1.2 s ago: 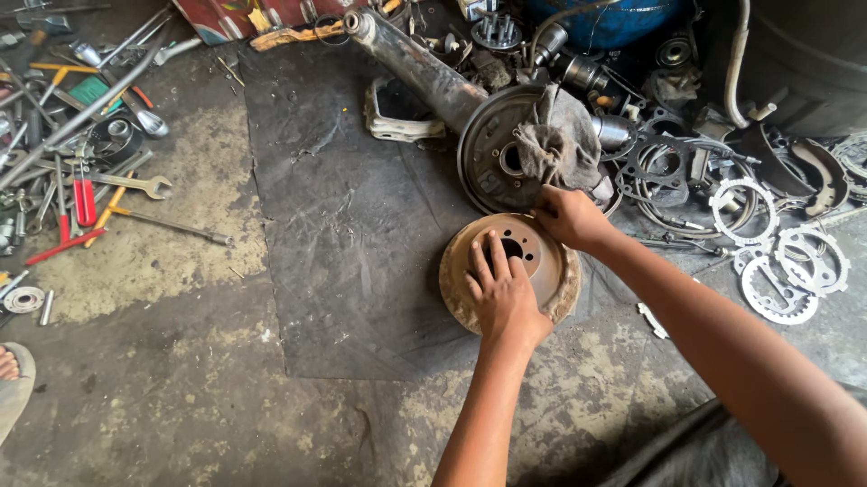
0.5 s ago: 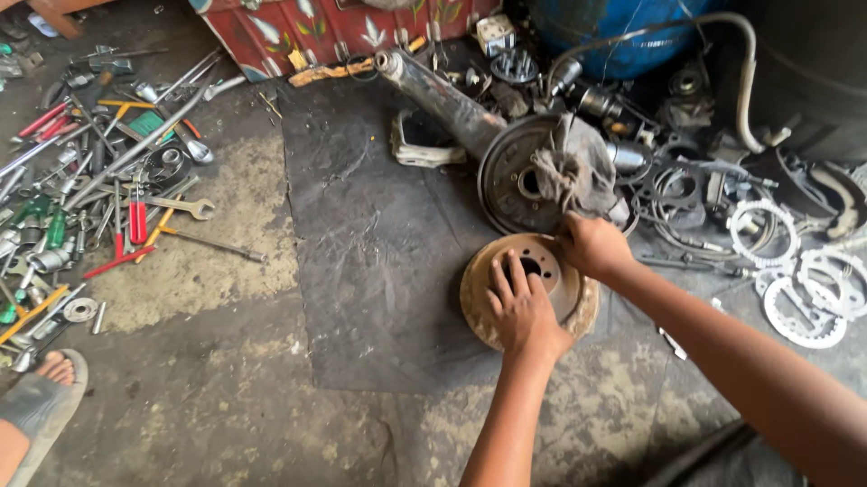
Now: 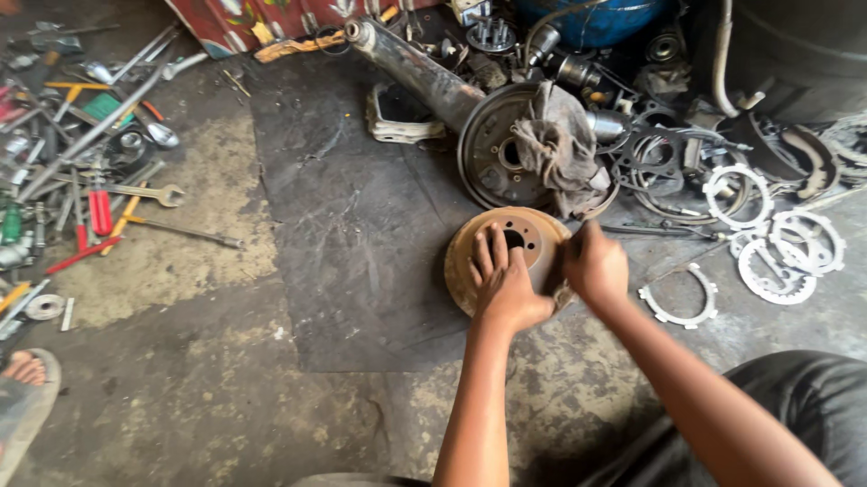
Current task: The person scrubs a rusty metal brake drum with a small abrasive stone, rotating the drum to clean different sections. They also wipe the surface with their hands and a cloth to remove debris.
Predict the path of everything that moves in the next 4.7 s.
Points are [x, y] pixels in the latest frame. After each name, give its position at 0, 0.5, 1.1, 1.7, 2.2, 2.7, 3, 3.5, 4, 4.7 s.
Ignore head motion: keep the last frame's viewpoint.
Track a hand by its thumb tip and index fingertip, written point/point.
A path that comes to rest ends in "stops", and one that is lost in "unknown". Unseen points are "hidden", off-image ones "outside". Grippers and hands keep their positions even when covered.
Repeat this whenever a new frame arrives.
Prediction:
rusty metal brake drum: [512, 266] [509, 266] [511, 264] [507, 262] [516, 262] [506, 258] [514, 268] [533, 258] [540, 275] [533, 269]
small dark abrasive stone: [570, 252] [565, 269] [574, 248] [570, 257] [586, 238] [576, 216] [607, 193] [643, 182] [648, 182] [627, 209]
left hand: [538, 297]/[515, 256] [436, 239]/[442, 222] [524, 267]/[476, 225] [539, 280]/[479, 228] [540, 273]/[488, 228] [550, 250]/[523, 244] [551, 274]/[525, 262] [579, 276]/[550, 265] [587, 294]/[570, 276] [574, 288]/[554, 263]
right hand: [567, 241]/[581, 239] [564, 262]/[575, 263] [566, 247]/[580, 246] [566, 255]/[581, 255] [580, 242]/[585, 233] [572, 222]/[571, 205] [590, 194]/[595, 185] [627, 180]/[635, 170] [633, 178]/[644, 169] [606, 209]/[606, 202]

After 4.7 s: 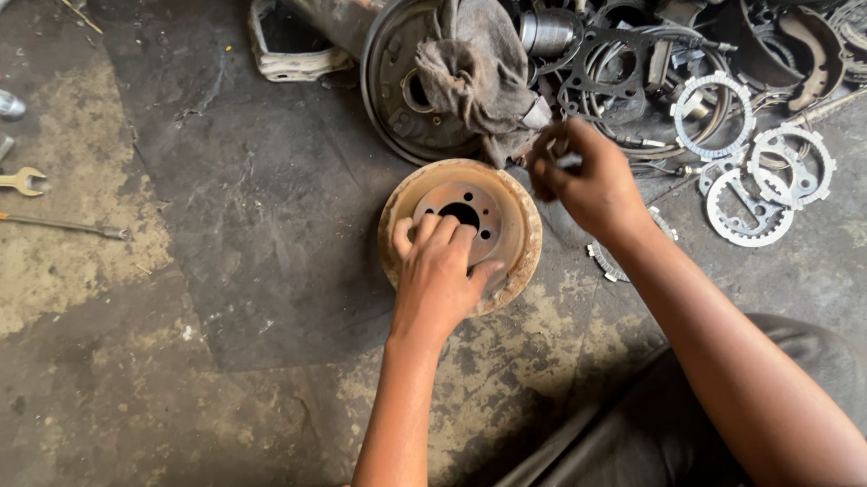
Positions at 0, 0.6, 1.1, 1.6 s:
small dark abrasive stone: [565, 160] [524, 213] [518, 190] [510, 237]
left hand: [498, 267]/[474, 238] [483, 253]/[427, 175] [483, 265]/[431, 179] [480, 256]/[441, 178]
right hand: [538, 162]/[540, 151] [514, 212]/[523, 207] [510, 199]/[525, 199] [507, 235]/[522, 229]

